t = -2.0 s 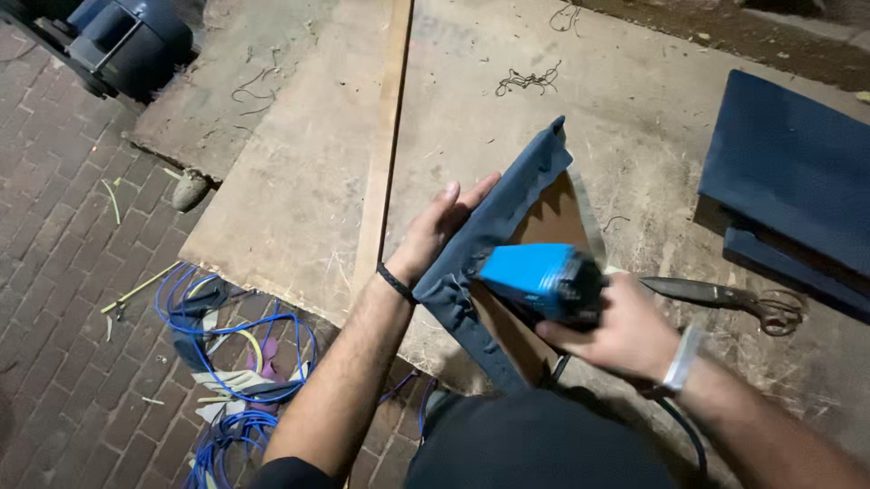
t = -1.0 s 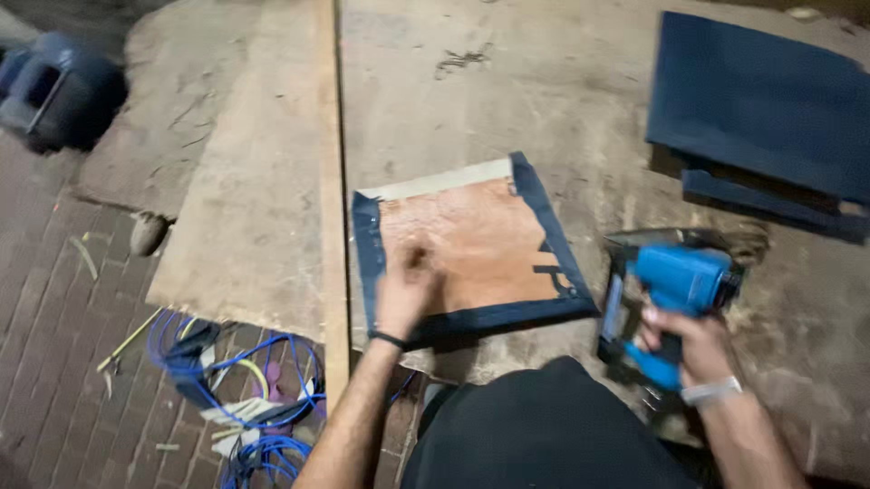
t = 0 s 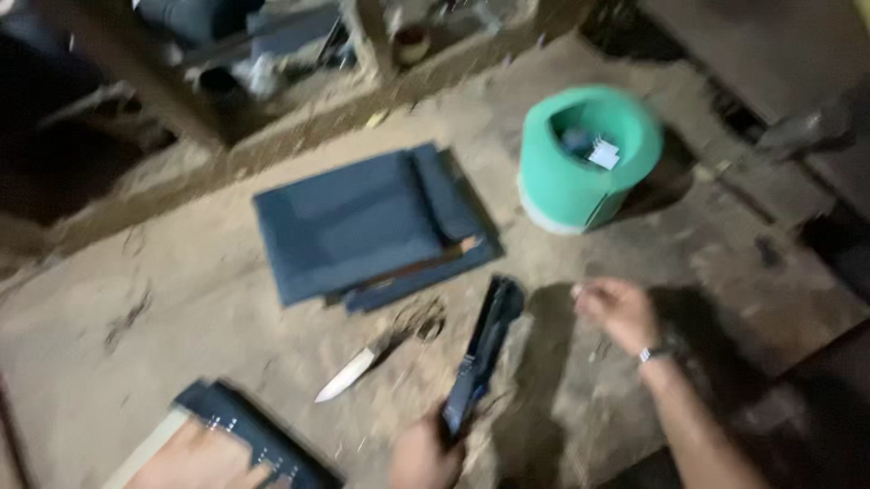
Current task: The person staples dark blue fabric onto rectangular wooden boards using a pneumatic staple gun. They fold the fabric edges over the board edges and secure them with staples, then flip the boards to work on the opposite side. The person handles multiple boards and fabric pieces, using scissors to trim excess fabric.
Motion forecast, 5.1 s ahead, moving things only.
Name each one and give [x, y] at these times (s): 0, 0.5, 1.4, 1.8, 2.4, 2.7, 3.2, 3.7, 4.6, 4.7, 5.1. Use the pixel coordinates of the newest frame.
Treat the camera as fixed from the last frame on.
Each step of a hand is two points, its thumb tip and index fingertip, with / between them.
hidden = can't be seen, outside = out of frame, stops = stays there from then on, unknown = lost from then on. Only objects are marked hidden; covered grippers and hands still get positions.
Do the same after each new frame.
small wooden board covered in dark blue fabric: [211, 451] [211, 451] [211, 451] [211, 451] [211, 451] [211, 451] [249, 451] outside [238, 475] stops
blue pneumatic staple gun: [478, 356] [492, 366] [501, 359] [498, 342] [414, 359] [304, 445] [367, 435] [416, 431] [416, 431] [396, 438] [354, 444]
left hand: [459, 432]/[450, 398] [457, 423]/[450, 414] [473, 421]/[467, 409] [478, 422]/[472, 401] [368, 388]/[405, 393] [286, 453]/[339, 470] outside outside outside/[106, 481] outside/[113, 482] outside
right hand: [579, 291]/[580, 286] [599, 163]/[608, 157] [526, 313]/[511, 297] [547, 274]/[557, 254] [419, 349]/[423, 355] [323, 456]/[331, 466] [390, 461]/[386, 406] [306, 487]/[316, 447] [330, 459]/[356, 426] [401, 469]/[412, 395] [361, 470]/[382, 439]

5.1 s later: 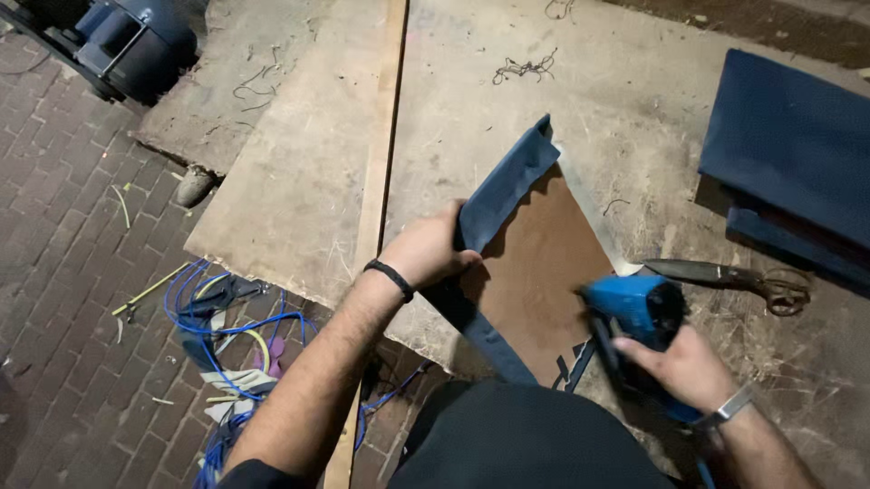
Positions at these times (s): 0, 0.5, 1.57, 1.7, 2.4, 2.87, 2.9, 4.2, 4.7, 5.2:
small wooden board covered in dark blue fabric: [527, 265] [508, 273] [481, 270] [485, 273] [495, 289] [489, 241] [490, 237] [492, 251] [490, 256] [490, 248]
blue pneumatic staple gun: [639, 326] [557, 261] [679, 341] [678, 349] [709, 368] [709, 368] [709, 368] [700, 346] [623, 172] [617, 182]
left hand: [474, 259]/[465, 204] [478, 267]/[458, 221] [413, 235]/[408, 247] [406, 247]/[407, 254] [517, 198]/[553, 197] [545, 139]/[571, 143] [545, 137]/[571, 141] [547, 173]/[546, 136] [545, 175]/[544, 141] [544, 195]/[549, 127]
right hand: [617, 346]/[629, 336] [542, 294]/[554, 262] [660, 360]/[699, 327] [653, 359]/[691, 331] [576, 199]/[615, 160] [540, 156]/[550, 166] [539, 155]/[549, 164] [675, 357]/[717, 357] [602, 197]/[612, 184] [601, 209]/[616, 189]

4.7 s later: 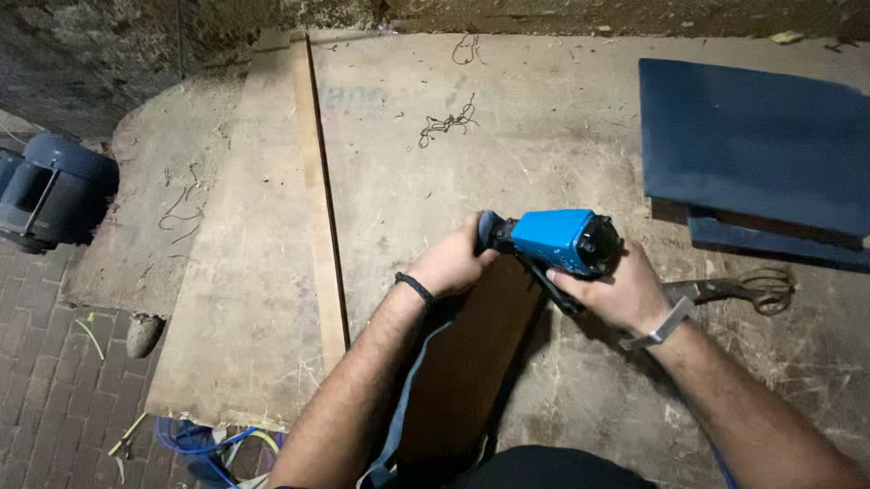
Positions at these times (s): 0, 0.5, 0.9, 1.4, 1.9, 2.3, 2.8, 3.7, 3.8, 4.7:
small wooden board covered in dark blue fabric: [459, 350] [454, 354] [451, 335] [440, 368] [412, 399] [429, 420] [447, 432] [444, 385] [441, 388] [446, 373]
blue pneumatic staple gun: [564, 251] [562, 262] [596, 364] [572, 464] [572, 464] [572, 464] [572, 464] [579, 392] [534, 439] outside
left hand: [491, 257]/[482, 218] [493, 289]/[481, 212] [298, 441]/[369, 372] [375, 456]/[354, 406] [345, 465]/[337, 439] [373, 466]/[346, 431] outside/[371, 426] [387, 442]/[361, 389] [388, 444]/[361, 389] [399, 440]/[364, 383]
right hand: [552, 276]/[559, 256] [553, 290]/[564, 262] [581, 392]/[589, 329] [366, 441]/[338, 433] [380, 442]/[348, 460] [384, 481]/outside outside [574, 420]/[592, 393] [542, 462]/[548, 431] outside/[456, 483]

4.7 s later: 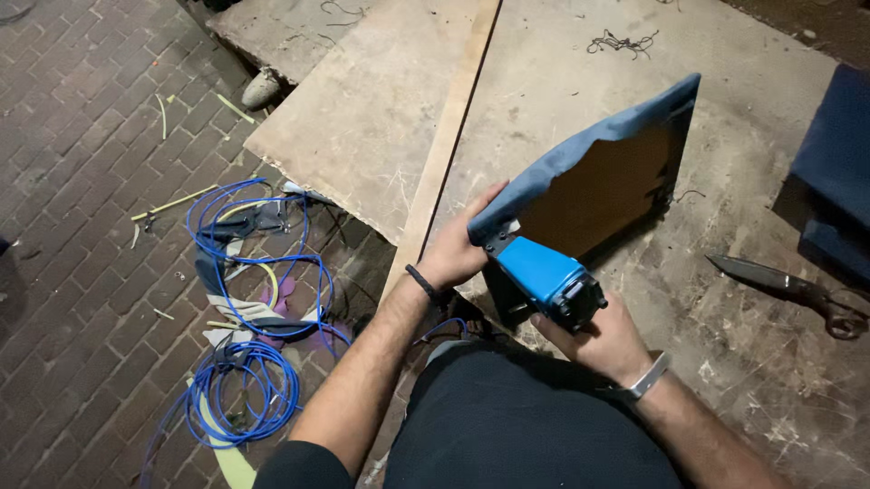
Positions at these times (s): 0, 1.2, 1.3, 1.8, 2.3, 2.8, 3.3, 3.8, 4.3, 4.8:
small wooden board covered in dark blue fabric: [591, 197] [603, 220] [602, 225] [605, 216] [601, 212] [621, 198] [609, 214] [628, 204] stops
blue pneumatic staple gun: [548, 283] [699, 232] [701, 239] [731, 188] [710, 202] [646, 254] [690, 212] [663, 238] [621, 264] [629, 248]
left hand: [509, 243]/[504, 182] [657, 154]/[672, 130] [660, 174]/[671, 131] [641, 178]/[666, 124] [629, 191]/[659, 115] [602, 179]/[612, 142] [594, 201]/[619, 140] [606, 224]/[619, 144] [567, 215]/[584, 160] [563, 231]/[590, 158]
right hand: [536, 324]/[544, 298] [672, 275]/[683, 250] [673, 279]/[678, 260] [711, 233]/[725, 219] [688, 241]/[701, 218] [622, 290]/[636, 292] [668, 256]/[684, 240] [647, 274]/[654, 268] [616, 305]/[622, 298] [615, 283]/[628, 270]

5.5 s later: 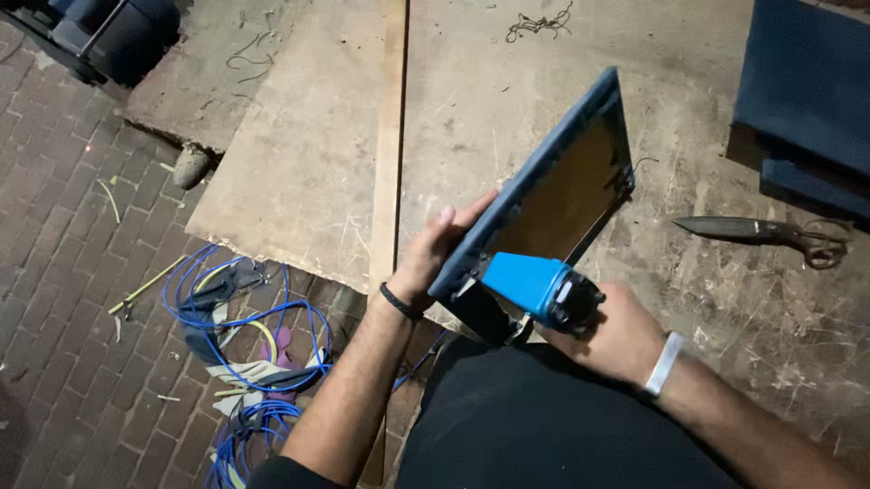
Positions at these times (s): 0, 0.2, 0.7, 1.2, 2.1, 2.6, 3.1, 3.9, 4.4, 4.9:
small wooden board covered in dark blue fabric: [546, 211] [546, 210] [564, 232] [589, 225] [638, 221] outside outside hidden hidden hidden
blue pneumatic staple gun: [538, 292] [544, 290] [709, 312] [733, 332] outside outside outside stops
left hand: [444, 205]/[497, 194] [441, 203]/[496, 196] [499, 273]/[505, 209] [601, 320]/[629, 275] [532, 244]/[516, 243] [748, 88]/[722, 83] [866, 155]/outside outside outside outside
right hand: [542, 327]/[553, 314] [543, 327]/[555, 311] [694, 343]/[719, 298] [692, 362]/[710, 320] [816, 350]/[840, 315] outside outside outside outside outside

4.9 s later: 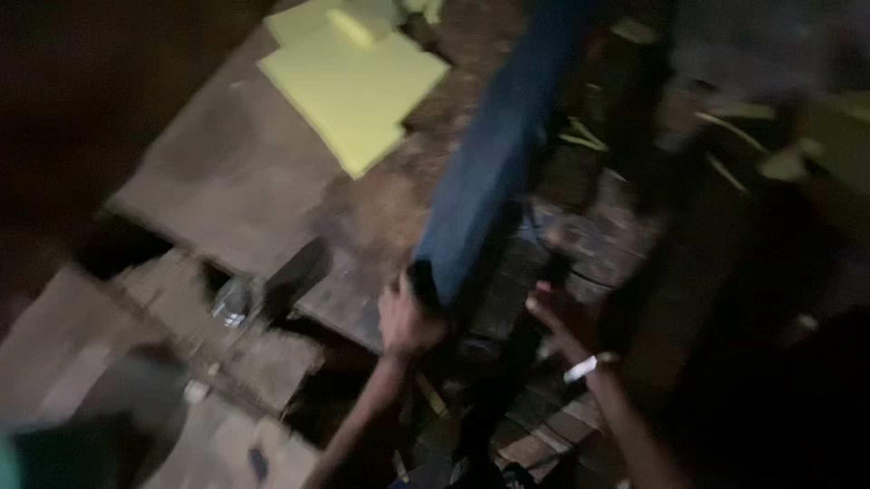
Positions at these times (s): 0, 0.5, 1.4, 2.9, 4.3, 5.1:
long panel covered in dark blue fabric: [500, 143] [391, 461] outside outside outside outside
left hand: [445, 318]/[407, 261] outside outside outside outside outside
right hand: [543, 294]/[545, 283] [413, 369]/[424, 366] outside outside outside outside/[279, 483]

